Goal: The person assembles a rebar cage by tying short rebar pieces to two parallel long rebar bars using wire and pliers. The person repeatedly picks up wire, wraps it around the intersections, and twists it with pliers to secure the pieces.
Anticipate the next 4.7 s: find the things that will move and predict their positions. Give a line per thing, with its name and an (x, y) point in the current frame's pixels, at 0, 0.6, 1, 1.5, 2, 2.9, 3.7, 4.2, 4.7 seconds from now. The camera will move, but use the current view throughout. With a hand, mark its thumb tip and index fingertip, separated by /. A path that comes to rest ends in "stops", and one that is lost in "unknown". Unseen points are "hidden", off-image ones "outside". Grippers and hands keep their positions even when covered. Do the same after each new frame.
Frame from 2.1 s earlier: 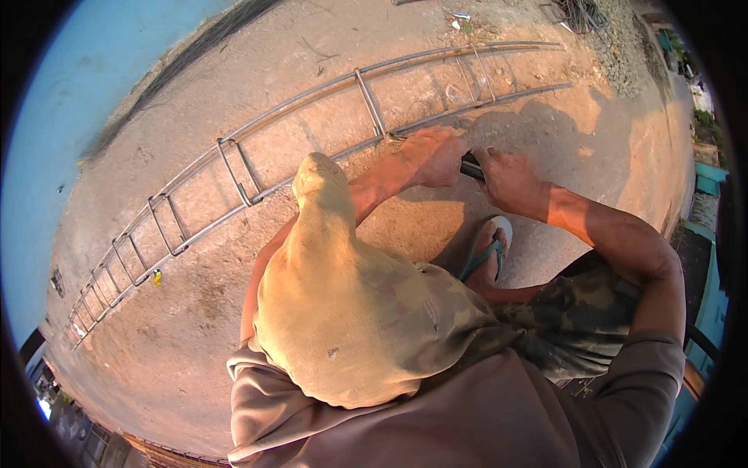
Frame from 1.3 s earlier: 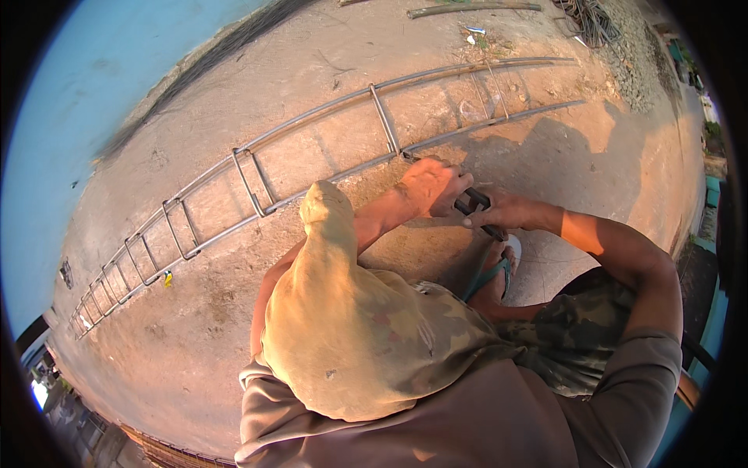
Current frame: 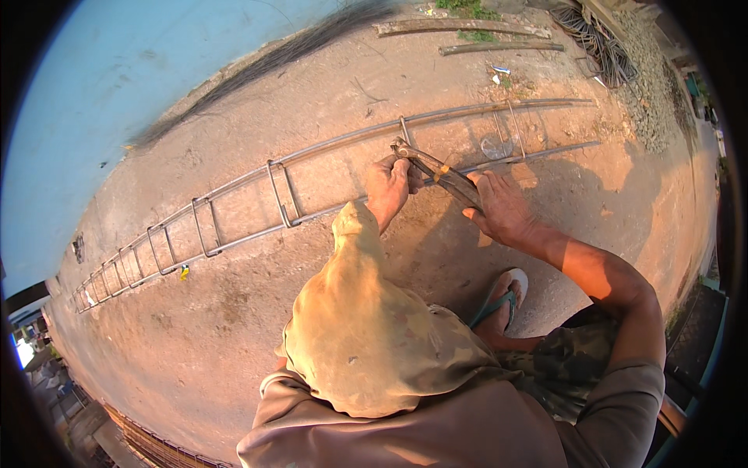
long-handled pincer pliers: (442, 174) (446, 135) (427, 93) stops
thin tie wire: (403, 158) (448, 226) (397, 24) outside outside (372, 159) (286, 162) (283, 166) (280, 169)
left hand: (407, 156)/(415, 170) (446, 233)/(444, 241) (388, 7)/(399, 24) outside outside (283, 159)/(279, 166) (284, 156)/(289, 155) (280, 157)/(280, 160) (276, 170)/(280, 172)
right hand: (469, 212)/(475, 181) (475, 153)/(479, 159) (402, 29)/(393, 42) outside outside (386, 160)/(388, 164) (291, 163)/(289, 167) (288, 168)/(285, 174) (286, 172)/(289, 176)

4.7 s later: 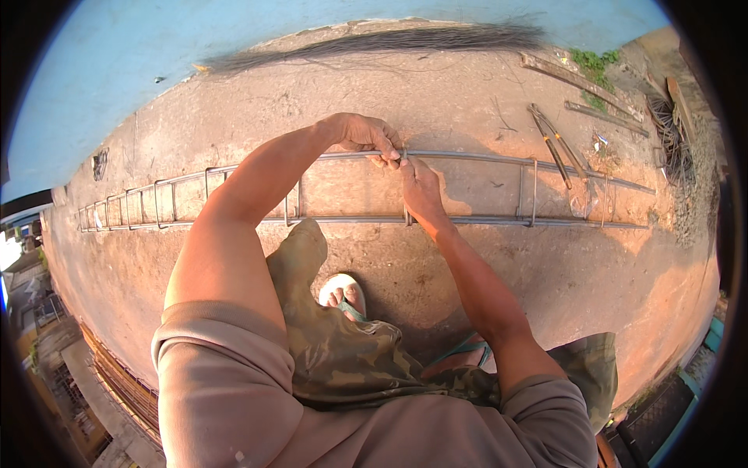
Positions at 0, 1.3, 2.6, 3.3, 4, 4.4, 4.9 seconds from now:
long-handled pincer pliers: (553, 139) (553, 139) (553, 139) (547, 131) (444, 117) (447, 115) (453, 127)
thin tie wire: (400, 157) (395, 145) (419, 146) (399, 106) (392, 99) (392, 101) hidden
left hand: (400, 158)/(398, 159) (389, 144)/(388, 133) (410, 151)/(402, 135) (414, 139)/(405, 143) (413, 135)/(406, 143) (414, 138)/(406, 146) (454, 138)/(444, 121)
right hand: (407, 162)/(403, 165) (399, 155)/(397, 157) (441, 154)/(450, 156) (548, 143)/(559, 134) (479, 111)/(460, 99) (479, 109)/(460, 99) (482, 148)/(484, 121)

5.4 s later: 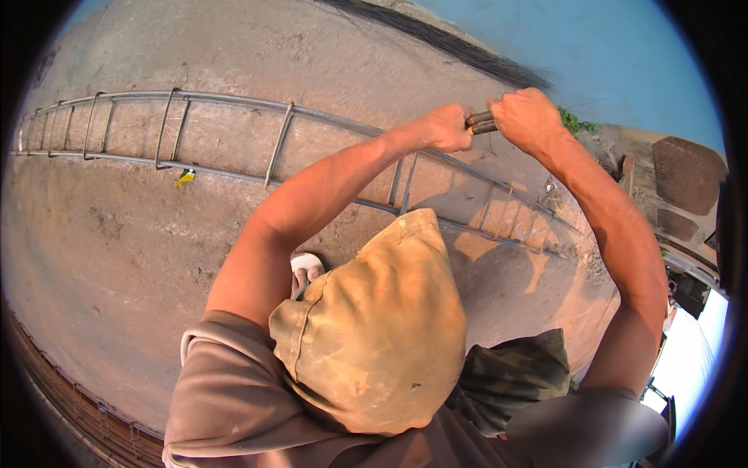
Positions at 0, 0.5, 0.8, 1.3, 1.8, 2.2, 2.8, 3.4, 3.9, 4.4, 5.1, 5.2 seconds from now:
long-handled pincer pliers: (475, 123) (476, 122) (483, 129) (485, 127) (477, 122) (471, 130) (488, 154) (519, 159) (487, 150) (482, 140) stops
thin tie wire: hidden hidden hidden hidden hidden hidden hidden (541, 132) (478, 211) (478, 149) (383, 200) (387, 200)
left hand: (466, 148)/(463, 135) (482, 152)/(460, 141) (493, 152)/(471, 141) (497, 154)/(473, 135) (488, 156)/(467, 142) (484, 162)/(467, 150) (496, 171)/(482, 146) (550, 149)/(533, 145) (504, 178)/(495, 183) (490, 137)/(476, 144) (400, 194)/(391, 175) (409, 195)/(396, 184)
right hand: (508, 122)/(504, 112) (508, 115)/(501, 101) (519, 135)/(514, 123) (524, 133)/(513, 121) (512, 122)/(505, 108) (500, 111)/(503, 105) (514, 189)/(518, 159) (513, 215)/(531, 210) (523, 183)/(527, 183) (484, 158)/(473, 156) (381, 206)/(378, 203) (381, 204)/(378, 206)

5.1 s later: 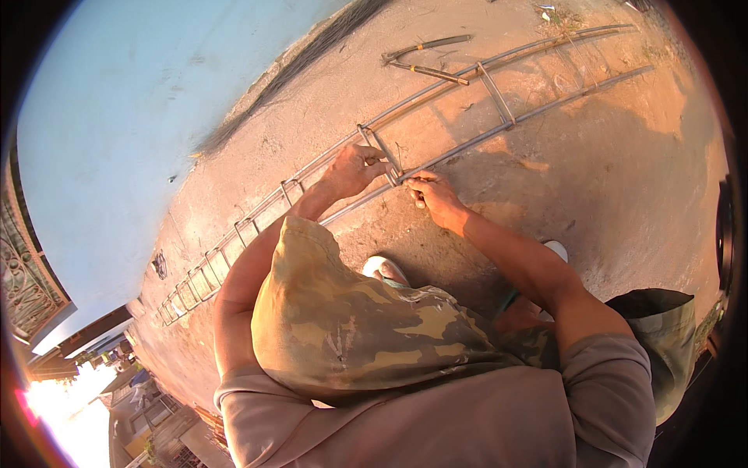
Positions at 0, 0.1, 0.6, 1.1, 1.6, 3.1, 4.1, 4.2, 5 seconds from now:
left hand: (390, 167)/(382, 158) (402, 160)/(394, 159) (398, 206)/(397, 200) (398, 195)/(392, 186) (395, 188)/(389, 174) (407, 191)/(395, 169) (408, 187)/(401, 182) stops
right hand: (409, 181)/(404, 182) (408, 180)/(406, 183) (406, 187)/(400, 186) (407, 187)/(401, 181) (414, 193)/(405, 184) (412, 193)/(405, 186) (408, 168)/(409, 162) (416, 167)/(419, 161) (429, 60)/(426, 37)

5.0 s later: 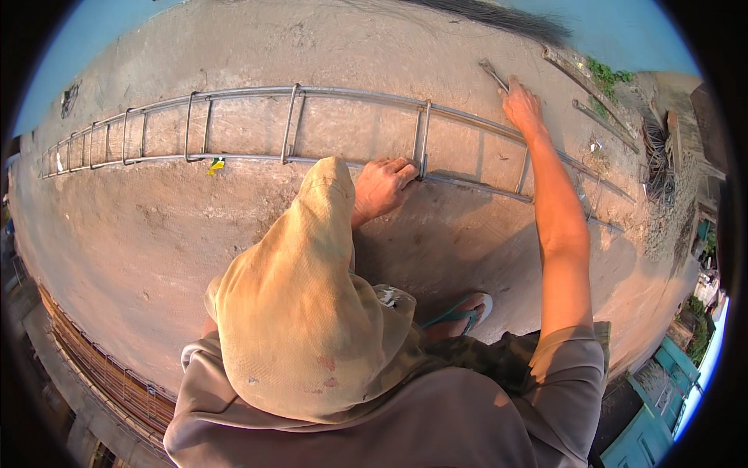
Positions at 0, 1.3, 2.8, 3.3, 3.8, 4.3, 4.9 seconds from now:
long-handled pincer pliers: (505, 87) (475, 185) (472, 231) (473, 232) (489, 200) (484, 218) (496, 191)
left hand: (418, 185)/(413, 175) (422, 183)/(417, 174) (466, 228)/(482, 214) (464, 231)/(482, 216) (472, 205)/(488, 186) (470, 223)/(490, 199) (485, 204)/(494, 181)
right hand: (499, 95)/(511, 78) (494, 209)/(483, 187) (477, 264)/(484, 255) (495, 265)/(502, 234) (524, 215)/(516, 189) (501, 243)/(516, 220) (523, 217)/(528, 204)

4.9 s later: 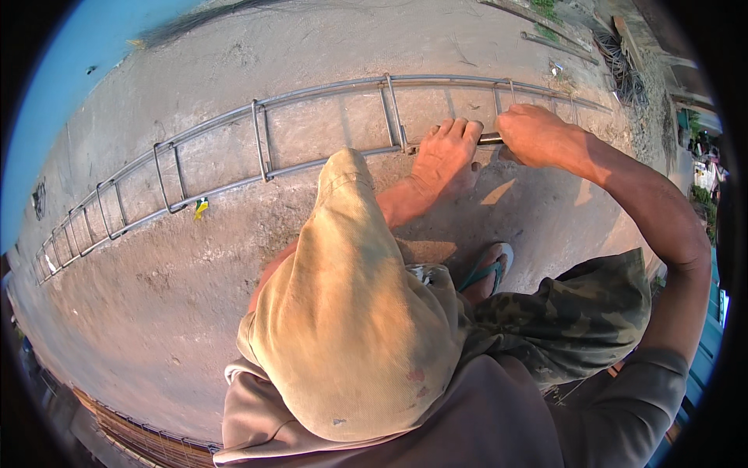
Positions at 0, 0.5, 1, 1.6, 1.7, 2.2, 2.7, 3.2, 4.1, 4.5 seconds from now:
long-handled pincer pliers: (479, 139) (480, 164) (476, 173) (480, 189) (477, 178) (472, 184) (463, 163) (476, 179) (599, 36) (542, 31)
left hand: (473, 156)/(474, 131) (465, 173)/(475, 148) (461, 183)/(473, 167) (470, 186)/(481, 167) (467, 183)/(477, 162) (467, 185)/(479, 162) (454, 182)/(468, 168) (461, 190)/(481, 162) outside (560, 2)/(561, 13)
right hand: (513, 156)/(514, 142) (512, 170)/(509, 150) (507, 193)/(500, 159) (492, 209)/(501, 216) (495, 197)/(506, 182) (489, 210)/(498, 206) (492, 183)/(488, 157) (494, 200)/(491, 201) (604, 56)/(582, 49) (567, 62)/(565, 51)

